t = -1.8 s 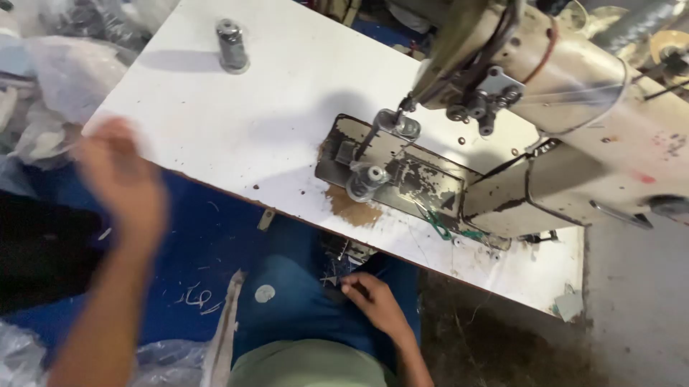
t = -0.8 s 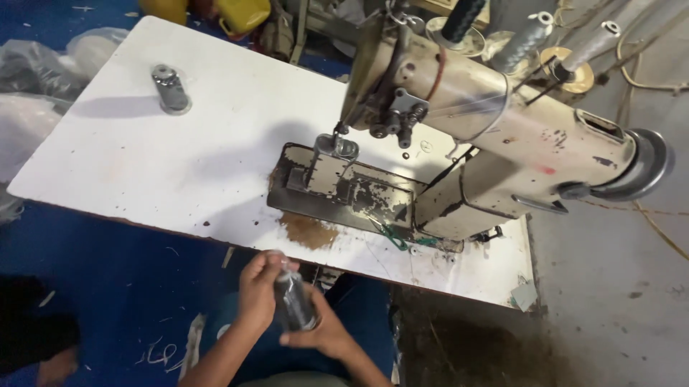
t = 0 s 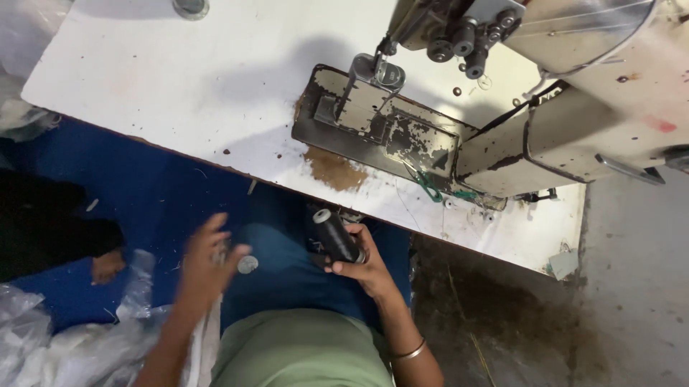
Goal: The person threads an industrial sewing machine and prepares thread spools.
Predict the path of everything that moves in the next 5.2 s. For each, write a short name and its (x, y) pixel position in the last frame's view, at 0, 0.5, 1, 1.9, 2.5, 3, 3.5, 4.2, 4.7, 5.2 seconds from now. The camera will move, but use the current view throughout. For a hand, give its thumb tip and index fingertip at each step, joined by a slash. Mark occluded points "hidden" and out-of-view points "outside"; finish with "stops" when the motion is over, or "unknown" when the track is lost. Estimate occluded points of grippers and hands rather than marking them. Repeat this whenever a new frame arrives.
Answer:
black thread spool: (337, 236) (328, 181) (336, 173) (336, 177) (341, 174) (342, 176) (338, 177) (305, 201) (294, 219) (262, 152)
green thread snips: (424, 182) (424, 182) (430, 179) (344, 203) (339, 199) (358, 192) (404, 186) (407, 193) stops
left hand: (248, 250)/(221, 215) (330, 200)/(320, 174) (329, 183)/(326, 173) (318, 170)/(311, 167) (318, 176)/(316, 175) (325, 184)/(312, 168) (336, 201)/(319, 166) (298, 204)/(287, 167) (278, 194)/(319, 190) (250, 129)/(274, 123)
right hand: (335, 268)/(342, 230) (399, 182)/(419, 165) (421, 178)/(430, 168) (337, 200)/(337, 185) (331, 201)/(342, 189) (351, 194)/(357, 183) (395, 191)/(416, 178) (366, 227)/(359, 235) (421, 212)/(414, 215) (435, 267)/(437, 264)

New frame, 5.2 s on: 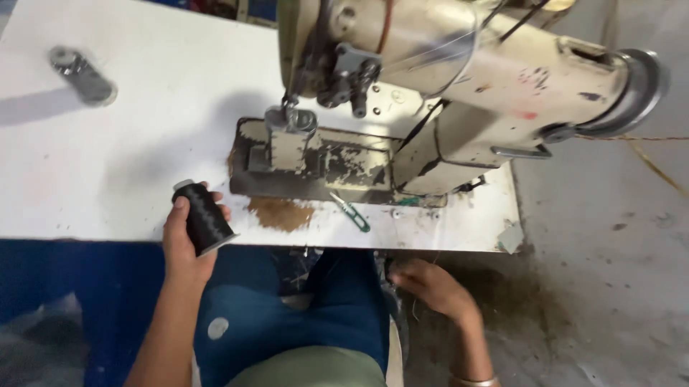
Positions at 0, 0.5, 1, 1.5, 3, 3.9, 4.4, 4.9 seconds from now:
black thread spool: (203, 217) (258, 194) (253, 191) (244, 192) (331, 299) outside outside outside
light grey thread spool: hidden outside outside outside (325, 230) stops
left hand: (183, 201)/(207, 189) (277, 199)/(254, 177) (270, 194)/(248, 173) (265, 195)/(242, 174) (327, 307)/(314, 275) (260, 241)/(259, 241) (246, 200)/(242, 199) (244, 197)/(240, 199)
right hand: (396, 279)/(399, 275) outside outside outside/(688, 54) (319, 313)/(333, 268) outside outside outside

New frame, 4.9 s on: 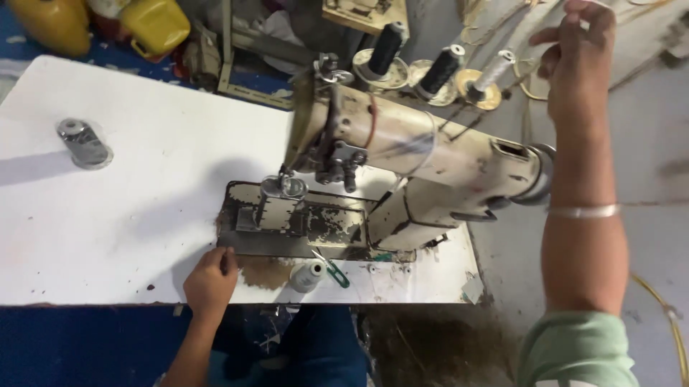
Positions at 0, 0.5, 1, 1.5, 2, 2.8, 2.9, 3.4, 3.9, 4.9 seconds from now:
green thread snips: (333, 270) (333, 270) (333, 270) (360, 265) (327, 273) (326, 272) (337, 274) (356, 275) stops
left hand: (229, 248)/(224, 250) (384, 206)/(387, 209) (349, 218)/(357, 231) (323, 272)/(325, 268) (321, 273)/(318, 264) (312, 270)/(312, 265) (305, 264)/(307, 256) (334, 290)/(333, 284) (373, 265)/(374, 253) (409, 234)/(414, 213)
right hand: (572, 18)/(567, 15) (414, 261)/(405, 252) (340, 272)/(346, 262) (361, 280)/(356, 267) (321, 289)/(328, 273) (322, 291)/(326, 278) (334, 288)/(341, 276) (354, 294)/(355, 272) (378, 263)/(401, 236) (416, 232)/(418, 223)

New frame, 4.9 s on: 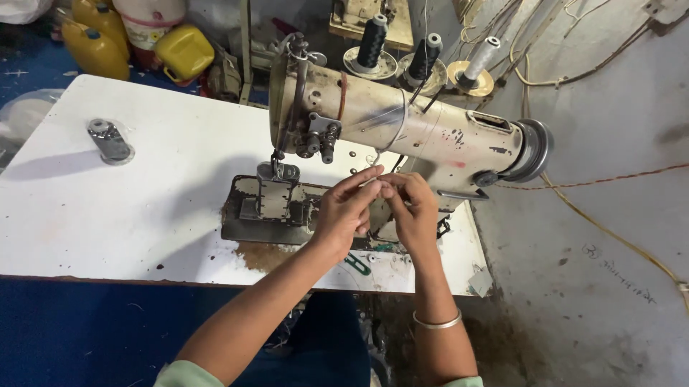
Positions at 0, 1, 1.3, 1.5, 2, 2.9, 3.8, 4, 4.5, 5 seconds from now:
black thread spool: (110, 142) (110, 142) (110, 142) (110, 142) (110, 142) (110, 142) (110, 142) (110, 142) (106, 121) (231, 333)
light grey thread spool: (298, 254) (298, 254) (251, 271) (258, 244) (263, 242) outside hidden hidden hidden hidden
clear plastic spool wrapper: (110, 142) (110, 142) (110, 142) (110, 142) (110, 142) (110, 142) (110, 142) (110, 142) (109, 120) (231, 324)
left hand: (374, 186)/(380, 171) (226, 315)/(224, 313) (205, 288)/(196, 281) (175, 219)/(150, 209) (188, 194)/(166, 183) outside outside (63, 266)/(27, 270) (119, 121)/(106, 110) (215, 316)/(224, 315)
right hand: (383, 187)/(384, 179) (293, 258)/(315, 227) (256, 277)/(272, 246) (257, 252)/(269, 236) (262, 255)/(269, 240) (193, 328)/(186, 307) (209, 338)/(208, 333) (256, 336)/(255, 331) (324, 340)/(327, 338) (223, 350)/(221, 306)

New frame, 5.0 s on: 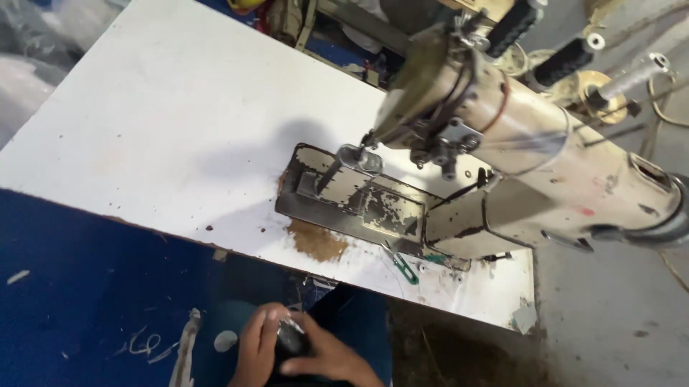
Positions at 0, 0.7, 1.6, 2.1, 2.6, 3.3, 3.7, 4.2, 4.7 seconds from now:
black thread spool: (290, 339) (322, 326) (317, 258) (321, 242) (327, 246) (332, 252) (322, 261) (323, 291) (296, 210)
green thread snips: (402, 263) (402, 263) (393, 259) (388, 249) (345, 271) (358, 249) (387, 257) stops
clear plastic spool wrapper: (290, 328) (172, 317) hidden hidden hidden hidden hidden hidden hidden
left hand: (273, 314)/(280, 313) (191, 320)/(164, 300) (316, 273)/(305, 242) (313, 255)/(300, 231) (318, 239)/(312, 238) (315, 246)/(313, 244) (324, 275)/(299, 242) (301, 288)/(323, 296) (299, 224)/(293, 217)
right hand: (285, 359)/(283, 308) (301, 360)/(308, 328) (397, 275)/(408, 261) (400, 261)/(402, 252) (345, 277)/(350, 265) (357, 246)/(359, 248) (370, 262)/(376, 251) (337, 296)/(330, 304) (465, 311)/(465, 290)

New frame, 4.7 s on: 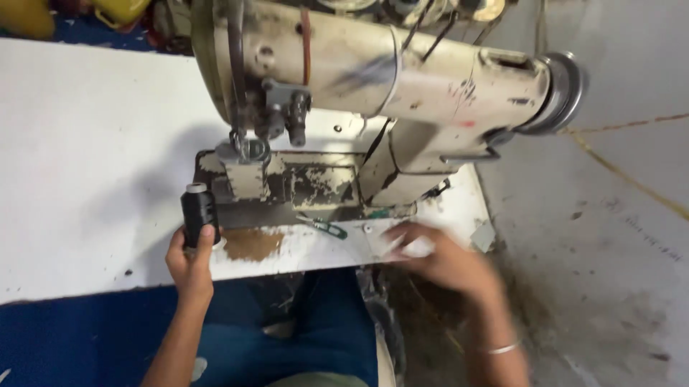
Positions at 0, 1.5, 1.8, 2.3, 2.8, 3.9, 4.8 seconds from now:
black thread spool: (199, 216) (229, 210) (211, 222) (235, 274) (296, 286) (654, 37) (482, 9)
white thread spool: hidden (560, 113) (375, 208) (303, 239) (297, 245) stops
left hand: (211, 228)/(210, 222) (241, 224)/(222, 216) (215, 240)/(213, 232) (226, 295)/(233, 285) (279, 326)/(260, 292) (237, 239)/(236, 236) (234, 241)/(229, 237)
right hand: (395, 262)/(392, 241) (573, 73)/(560, 72) (370, 200)/(378, 173) (310, 249)/(331, 218) (306, 280)/(299, 279) (682, 23)/(670, 37) outside

